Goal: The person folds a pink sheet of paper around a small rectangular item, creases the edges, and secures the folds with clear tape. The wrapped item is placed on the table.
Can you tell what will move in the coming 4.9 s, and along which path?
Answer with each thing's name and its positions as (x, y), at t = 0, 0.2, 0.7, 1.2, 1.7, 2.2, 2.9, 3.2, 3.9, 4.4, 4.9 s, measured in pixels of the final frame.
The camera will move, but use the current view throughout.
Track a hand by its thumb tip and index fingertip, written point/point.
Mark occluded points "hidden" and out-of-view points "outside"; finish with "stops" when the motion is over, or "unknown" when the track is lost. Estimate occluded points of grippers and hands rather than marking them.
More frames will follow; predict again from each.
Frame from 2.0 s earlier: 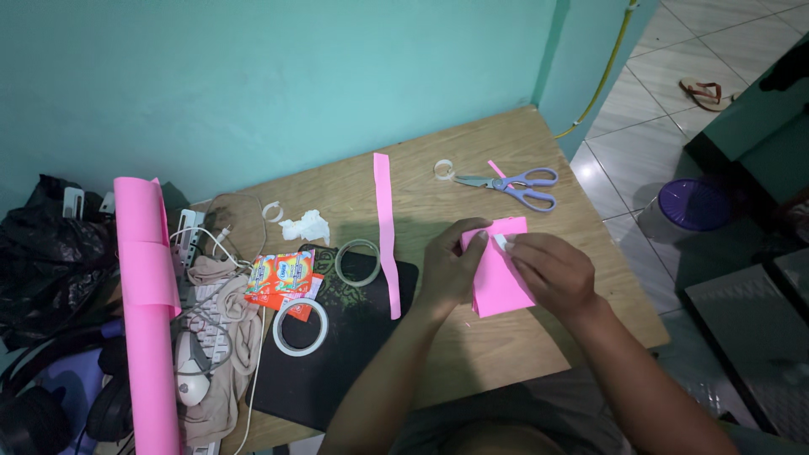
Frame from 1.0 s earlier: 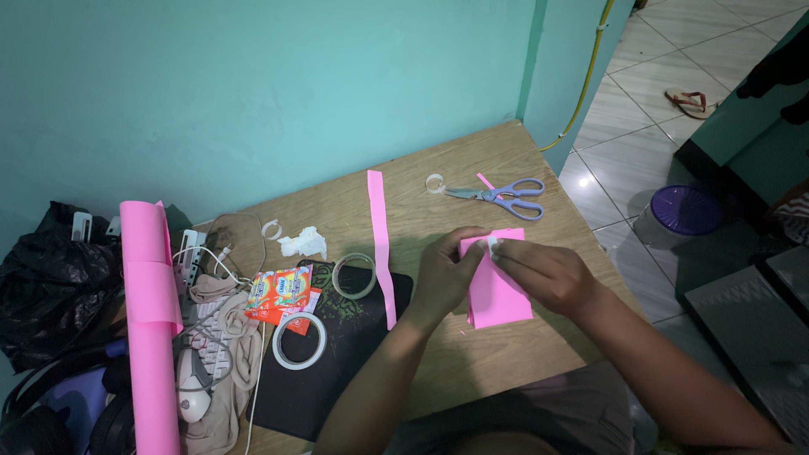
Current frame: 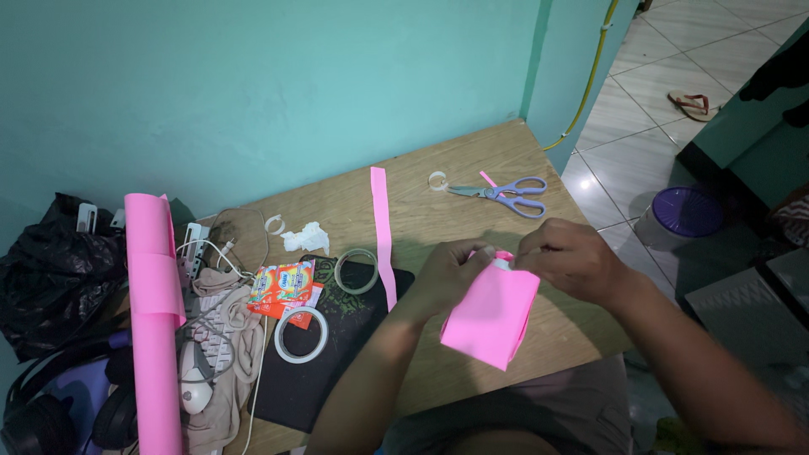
box wrapped in pink paper: (490, 312) (486, 316) (485, 319) (485, 321) (488, 314) (489, 292) (503, 259) (501, 264) (504, 285) (507, 287) (509, 290)
small white piece of backed tape: (502, 264) (497, 267) (498, 271) (496, 275) (495, 266) (486, 248) (492, 240) (492, 234) hidden hidden hidden
left hand: (492, 253)/(504, 259) (491, 253)/(503, 264) (490, 258)/(503, 267) (489, 260)/(497, 272) (490, 251)/(500, 260) (475, 235)/(484, 246) (475, 234)/(482, 224) (476, 226)/(483, 213) (512, 225)/(519, 223) (517, 223)/(515, 231) (519, 227)/(521, 227)
right hand: (529, 268)/(519, 265) (523, 272)/(515, 268) (525, 277)/(515, 274) (528, 278)/(505, 275) (522, 272)/(507, 266) (528, 278)/(497, 253) (508, 242)/(519, 224) (506, 241)/(513, 229) (528, 263)/(524, 243) (525, 258)/(528, 243) (529, 259)/(532, 247)

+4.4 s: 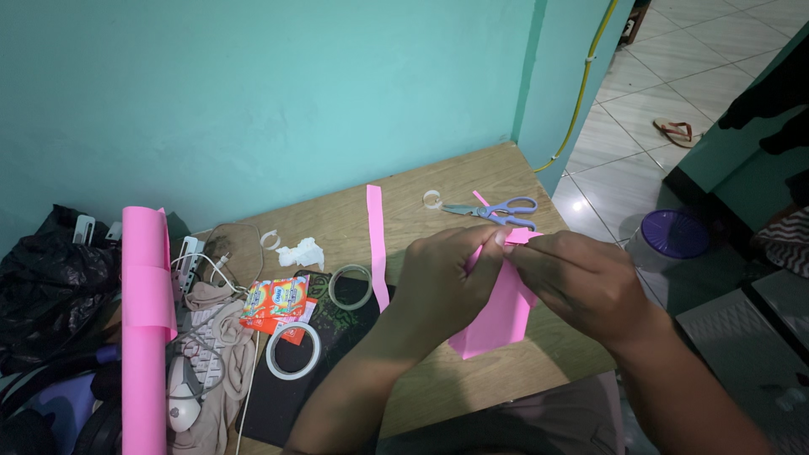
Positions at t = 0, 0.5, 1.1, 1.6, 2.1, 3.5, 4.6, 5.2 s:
box wrapped in pink paper: (498, 297) (501, 299) (503, 308) (505, 312) (504, 317) (488, 287) (520, 308) (512, 320)
left hand: (507, 236)/(506, 244) (510, 239)/(512, 240) (521, 236)/(506, 260) (525, 235)/(506, 268) (522, 232)/(501, 267) (485, 203)/(468, 243) (474, 257)/(483, 235) (485, 281)/(499, 262)
right hand: (516, 270)/(518, 255) (520, 270)/(522, 258) (531, 278)/(540, 254) (526, 277)/(547, 258) (530, 275)/(545, 263) (566, 267)/(578, 254) (524, 257)/(516, 247) (525, 273)/(511, 258)

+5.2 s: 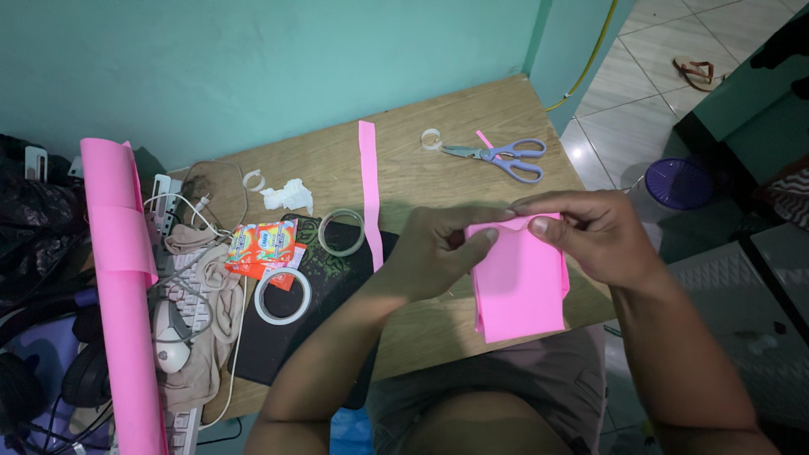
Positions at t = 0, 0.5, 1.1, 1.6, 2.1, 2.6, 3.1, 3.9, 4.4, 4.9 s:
box wrapped in pink paper: (518, 278) (508, 275) (505, 266) (492, 246) (493, 252) (496, 258) (490, 220) (507, 219) (495, 206) (521, 215)
left hand: (492, 236)/(509, 215) (485, 235)/(505, 223) (495, 228)/(494, 209) (500, 226)/(489, 207) (497, 222)/(476, 205) (498, 233)/(487, 219) (477, 177)/(476, 157) (462, 175)/(482, 142) (470, 151)/(474, 123) (493, 168)/(506, 124)
right hand: (535, 227)/(521, 210) (529, 224)/(516, 219) (516, 220)/(511, 216) (514, 217)/(506, 203) (500, 230)/(492, 201) (501, 242)/(494, 216) (539, 205)/(530, 145) (592, 221)/(570, 130) (609, 198)/(593, 120) (515, 241)/(542, 152)

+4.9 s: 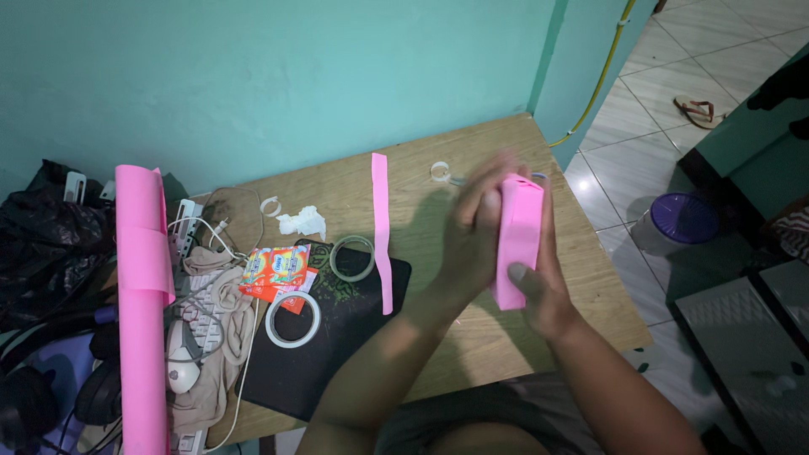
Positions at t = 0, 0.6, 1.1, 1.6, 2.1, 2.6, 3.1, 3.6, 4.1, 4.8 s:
box wrapped in pink paper: (518, 241) (513, 237) (516, 243) (518, 241) (517, 204) (506, 247) (507, 247) (491, 200) (491, 198) (493, 174)
left hand: (491, 198)/(503, 159) (521, 225)/(515, 197) (525, 213)/(521, 208) (507, 201)/(518, 192) (471, 187)/(474, 151) (510, 240)/(507, 185) (534, 257)/(505, 178) (515, 226)/(512, 195) (513, 222)/(516, 195) (456, 179)/(452, 155)
right hand: (514, 266)/(537, 184) (532, 227)/(522, 194) (533, 216)/(521, 201) (546, 194)/(509, 182) (515, 207)/(563, 155) (510, 225)/(517, 192) (511, 209)/(513, 198) (538, 181)/(530, 142) (493, 226)/(502, 182) (550, 187)/(584, 113)

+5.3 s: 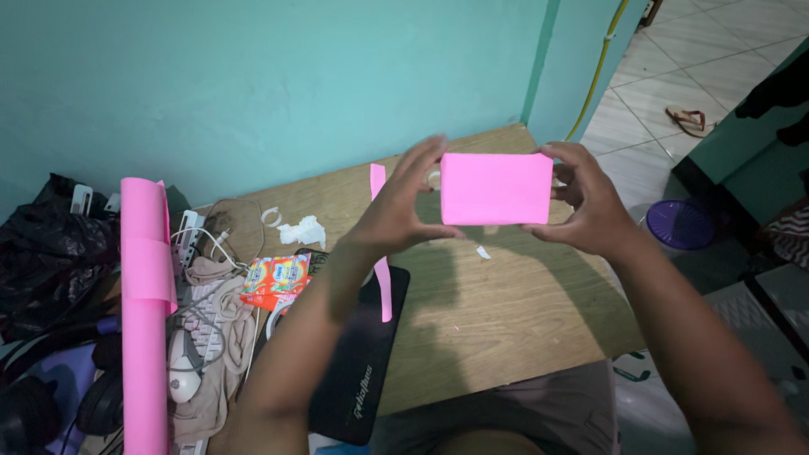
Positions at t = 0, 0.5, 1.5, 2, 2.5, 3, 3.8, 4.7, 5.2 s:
box wrapped in pink paper: (496, 190) (489, 169) (476, 212) (470, 292) (479, 292) (488, 271) (483, 265) (452, 271) (391, 274)
left hand: (462, 239)/(448, 142) (452, 205)/(443, 136) (447, 251)/(431, 185) (449, 319)/(442, 267) (448, 318)/(439, 264) (461, 278)/(449, 239) (478, 277)/(463, 235) (438, 272)/(431, 250) (365, 275)/(369, 263)
right hand: (525, 231)/(539, 152) (523, 206)/(535, 130) (515, 244)/(510, 181) (500, 318)/(491, 258) (507, 321)/(509, 262) (486, 311)/(526, 268) (488, 289)/(488, 261) (459, 264)/(451, 253) (419, 275)/(405, 262)

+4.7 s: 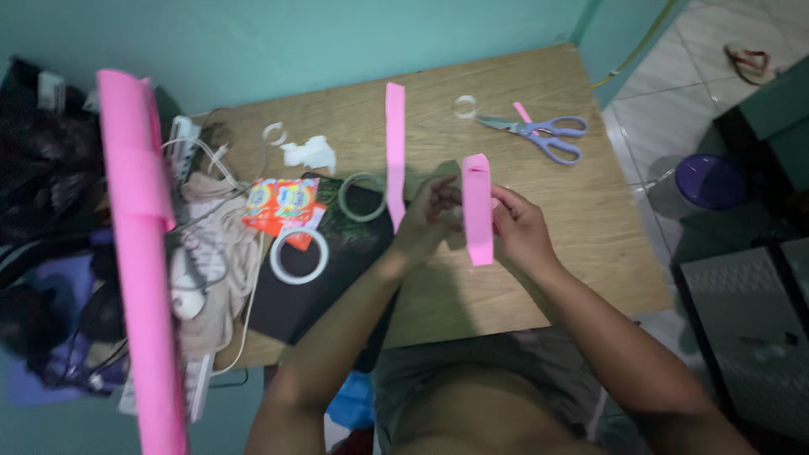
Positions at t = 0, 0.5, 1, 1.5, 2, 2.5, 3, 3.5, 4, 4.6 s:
box wrapped in pink paper: (478, 210) (409, 206) (406, 198) (481, 189) (543, 191) (529, 192) (523, 201) stops
left hand: (463, 210)/(456, 183) (380, 206)/(384, 191) (368, 205)/(387, 185) (477, 213)/(473, 171) (532, 202)/(538, 163) (501, 202)/(502, 180) (495, 205)/(498, 187) (505, 210)/(504, 188) (506, 210)/(507, 180) (500, 220)/(503, 191)
right hand: (487, 202)/(478, 188) (439, 210)/(424, 194) (429, 217)/(431, 175) (480, 229)/(473, 191) (552, 214)/(540, 189) (541, 208)/(554, 167) (538, 237)/(563, 186) (552, 230)/(564, 198) (540, 222)/(556, 188) (545, 225)/(557, 190)

